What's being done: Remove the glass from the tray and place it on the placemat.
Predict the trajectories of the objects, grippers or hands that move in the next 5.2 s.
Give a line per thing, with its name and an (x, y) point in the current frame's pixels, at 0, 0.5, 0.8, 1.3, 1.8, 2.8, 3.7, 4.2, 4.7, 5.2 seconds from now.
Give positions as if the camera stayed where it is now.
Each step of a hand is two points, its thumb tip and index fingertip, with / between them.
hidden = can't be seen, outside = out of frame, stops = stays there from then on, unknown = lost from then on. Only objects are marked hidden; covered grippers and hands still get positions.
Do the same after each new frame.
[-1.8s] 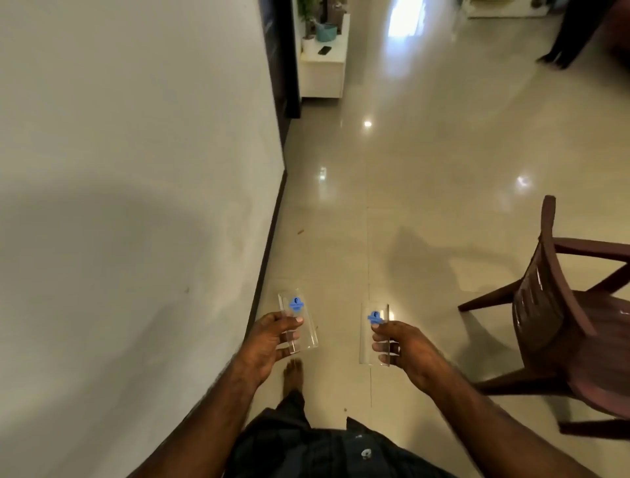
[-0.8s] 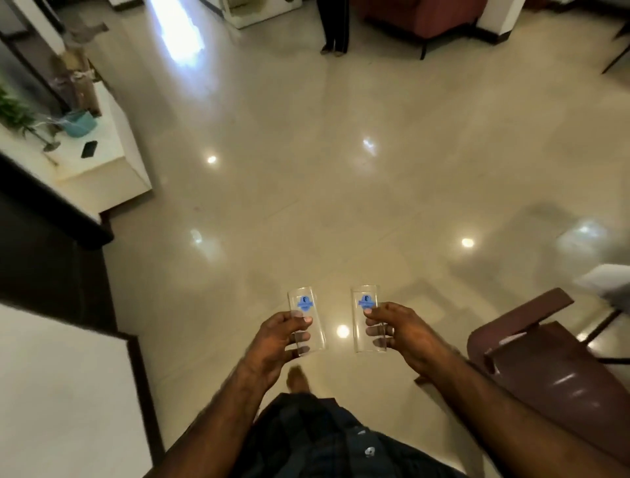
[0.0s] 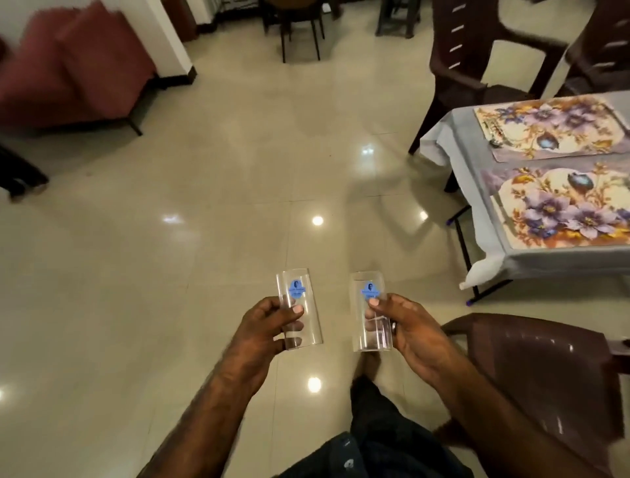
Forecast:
clear glass with blue sticker: (371, 311) (404, 174) (453, 162) (587, 151) outside outside stops
clear glass with blue sticker: (299, 307) (362, 162) (416, 117) (527, 115) (577, 98) (562, 102) (547, 113) (527, 136) (521, 139) (521, 139)
left hand: (300, 311)/(299, 307) (364, 137)/(359, 151) (416, 98)/(412, 92) (535, 93)/(530, 90) (598, 71)/(586, 78) (589, 76)/(576, 84) (529, 86)/(561, 87) (512, 91)/(526, 97) (521, 105)/(537, 117) (526, 111)/(532, 123)
right hand: (371, 305)/(365, 306) (408, 143)/(415, 140) (458, 122)/(475, 123) (615, 116)/outside outside outside (546, 86)/(566, 91) (528, 98)/(539, 122) stops

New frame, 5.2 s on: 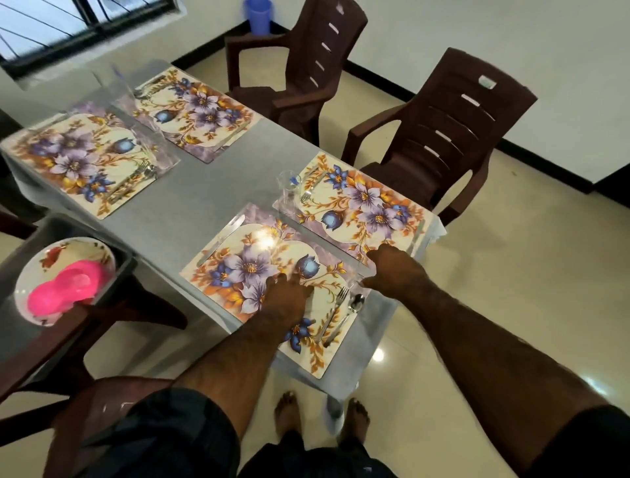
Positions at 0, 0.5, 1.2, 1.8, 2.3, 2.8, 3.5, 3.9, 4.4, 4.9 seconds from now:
left hand: (305, 304)/(310, 290) (306, 301)/(309, 289) (327, 320)/(308, 290) (326, 320)/(308, 288) (298, 368)/(275, 343) outside outside unknown
right hand: (358, 284)/(370, 257) (361, 286)/(373, 258) (335, 328)/(354, 338) (336, 325)/(356, 333) (339, 364)/(342, 350) outside outside outside outside outside

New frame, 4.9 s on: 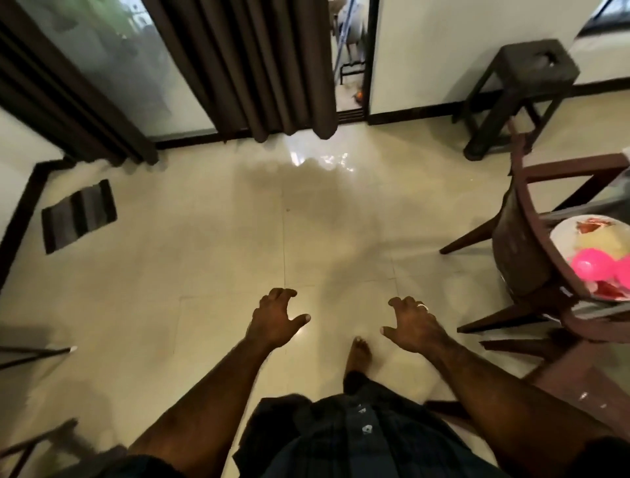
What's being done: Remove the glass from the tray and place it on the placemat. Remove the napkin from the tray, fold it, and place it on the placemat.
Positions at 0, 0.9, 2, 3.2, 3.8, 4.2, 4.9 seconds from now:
small pink bowl: (624, 271) (624, 271) (624, 271) outside (601, 282) (612, 273) (620, 276)
small pink bowl: (593, 265) (593, 265) (593, 265) (582, 266) (568, 267) (610, 276) (626, 281)
beige napkin: (602, 239) (602, 239) (602, 239) (602, 239) (602, 239) (602, 239) (608, 253)
left hand: (309, 316)/(295, 295) (408, 89)/(405, 86) outside outside (624, 270)/outside outside outside
right hand: (379, 331)/(393, 305) (449, 121)/(463, 126) outside (580, 261)/(571, 265) (571, 256)/(575, 255) (613, 263)/(602, 260) (611, 244)/(588, 250)

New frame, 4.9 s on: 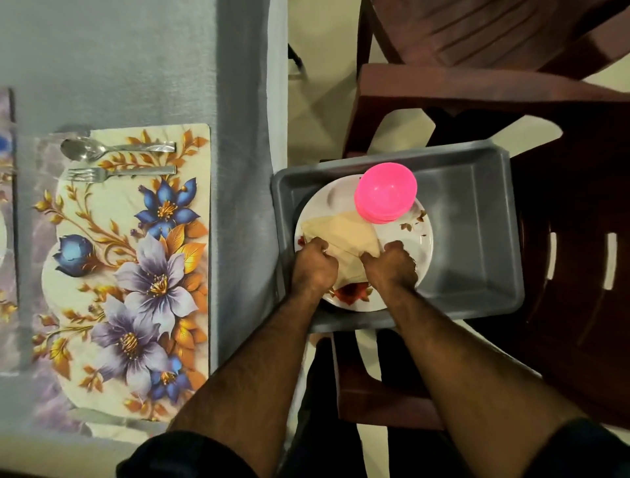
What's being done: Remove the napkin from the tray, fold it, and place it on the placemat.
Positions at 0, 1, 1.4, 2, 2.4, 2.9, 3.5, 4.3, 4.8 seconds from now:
beige napkin: (345, 246) (358, 274) (359, 272) (362, 274) (363, 268) (360, 275) (372, 280) outside outside
left hand: (323, 258)/(324, 245) (334, 267)/(332, 254) (349, 274)/(347, 270) (350, 267)/(349, 262) (339, 257)/(339, 260) (344, 281)/(347, 272) (345, 255)/(362, 277) outside outside
right hand: (361, 253)/(384, 252) (369, 284)/(374, 262) (374, 276)/(367, 255) (387, 272)/(387, 268) (371, 315)/(366, 299) (372, 295)/(376, 287) (372, 295)/(368, 276) outside outside

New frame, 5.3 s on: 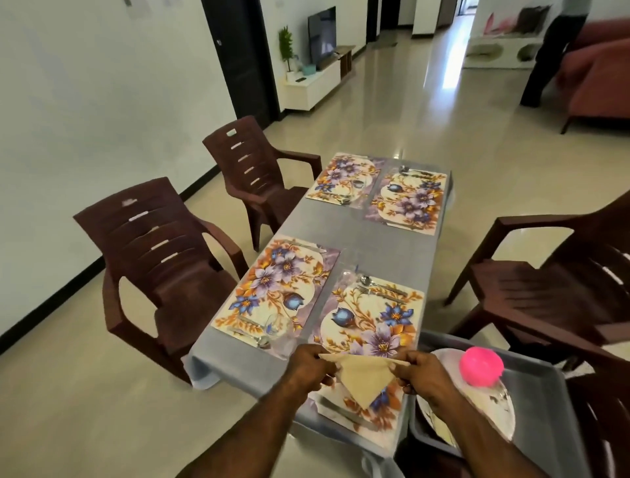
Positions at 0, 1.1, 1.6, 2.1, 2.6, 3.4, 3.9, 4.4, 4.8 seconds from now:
beige napkin: (364, 376) (354, 353) (362, 349) (363, 354) (353, 301) (353, 333) (353, 330) (349, 334) (357, 332)
left hand: (336, 366)/(335, 362) (348, 368)/(342, 341) (342, 352)/(334, 339) (345, 351)/(347, 342) (337, 312)/(335, 315) (352, 371)/(332, 343) (335, 336)/(339, 326) (334, 343)/(331, 311) (347, 339)/(340, 335)
right hand: (394, 373)/(395, 373) (371, 369)/(366, 348) (389, 358)/(388, 339) (375, 344)/(366, 329) (380, 303)/(375, 301) (375, 363)/(373, 340) (374, 328)/(366, 323) (375, 336)/(349, 311) (380, 334)/(376, 313)

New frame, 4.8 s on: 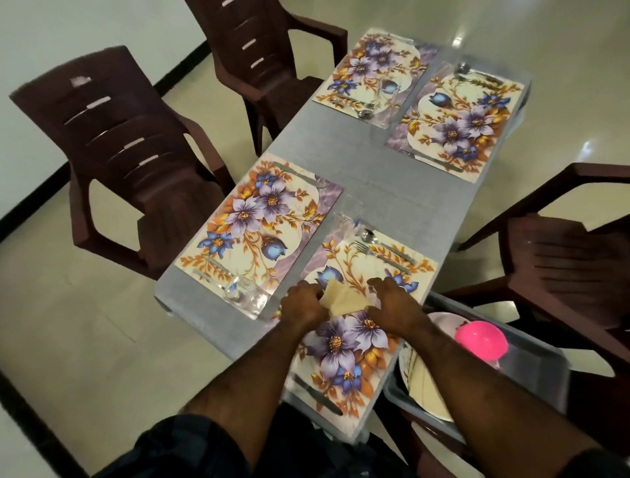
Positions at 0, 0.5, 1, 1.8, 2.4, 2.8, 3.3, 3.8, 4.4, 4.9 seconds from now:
beige napkin: (344, 299) (394, 246) (397, 213) (396, 223) stops
beige napkin: (429, 386) (429, 386) (429, 386) (429, 386) (429, 386) (429, 386) (429, 386) (442, 383) (452, 387) (443, 354)
left hand: (328, 310)/(321, 303) (372, 243)/(379, 237) (380, 201)/(383, 195) (392, 202)/(396, 183) (390, 358)/(391, 331) (429, 448)/(428, 421) (446, 417)/(439, 407) (435, 386)/(421, 373) (457, 386)/(452, 384) (449, 359)/(444, 338)
right hand: (369, 311)/(370, 283) (416, 265)/(417, 255) (416, 223)/(419, 223) (424, 239)/(435, 234) (447, 391)/(460, 373) (477, 464)/(489, 443) (471, 435)/(471, 422) (457, 398)/(470, 388) (470, 394)/(477, 383) (481, 372)/(464, 353)

